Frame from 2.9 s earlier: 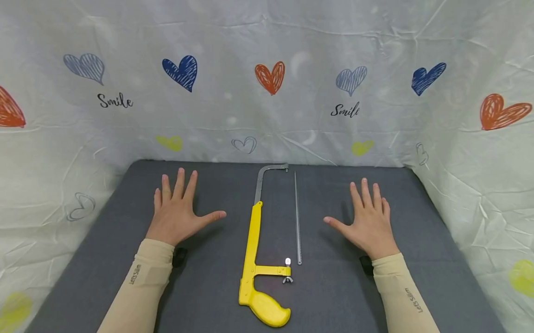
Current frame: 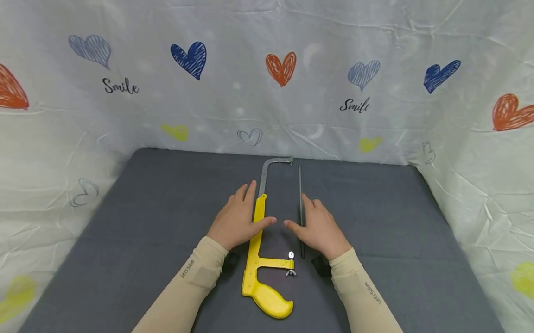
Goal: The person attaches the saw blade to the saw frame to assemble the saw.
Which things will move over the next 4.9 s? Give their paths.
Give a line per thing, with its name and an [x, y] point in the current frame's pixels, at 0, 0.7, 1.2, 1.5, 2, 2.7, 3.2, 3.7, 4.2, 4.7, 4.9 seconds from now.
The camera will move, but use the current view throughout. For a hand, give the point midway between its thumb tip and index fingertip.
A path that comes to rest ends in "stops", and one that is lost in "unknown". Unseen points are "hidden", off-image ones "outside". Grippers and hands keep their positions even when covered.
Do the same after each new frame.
left hand: [248, 199] [250, 208] [249, 211] [249, 214] [250, 215] stops
right hand: [279, 207] [283, 211] [285, 216] [287, 222] [288, 224] [287, 223] [288, 223] [286, 216] [287, 215] [284, 214] [282, 214]

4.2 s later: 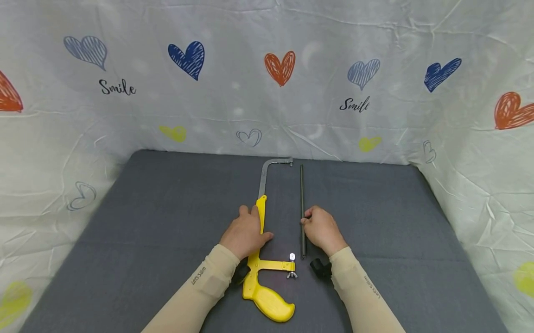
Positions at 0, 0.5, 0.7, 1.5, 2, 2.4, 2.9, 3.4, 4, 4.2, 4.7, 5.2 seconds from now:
thin metal hacksaw blade: [303, 210] [298, 209] [297, 208] [294, 208] stops
right hand: [287, 216] [284, 215] [282, 215] [280, 216] [279, 217] stops

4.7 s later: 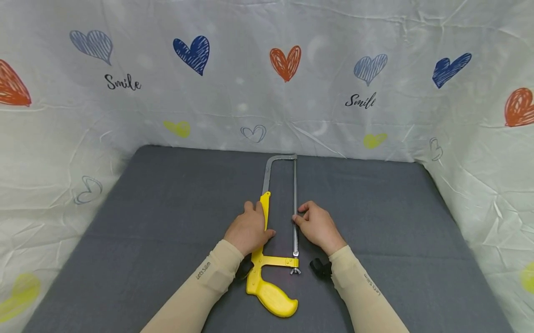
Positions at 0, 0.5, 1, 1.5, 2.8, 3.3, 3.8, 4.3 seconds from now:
right hand: [281, 213] [280, 217] [284, 255] [283, 269] [278, 270] [280, 270] stops

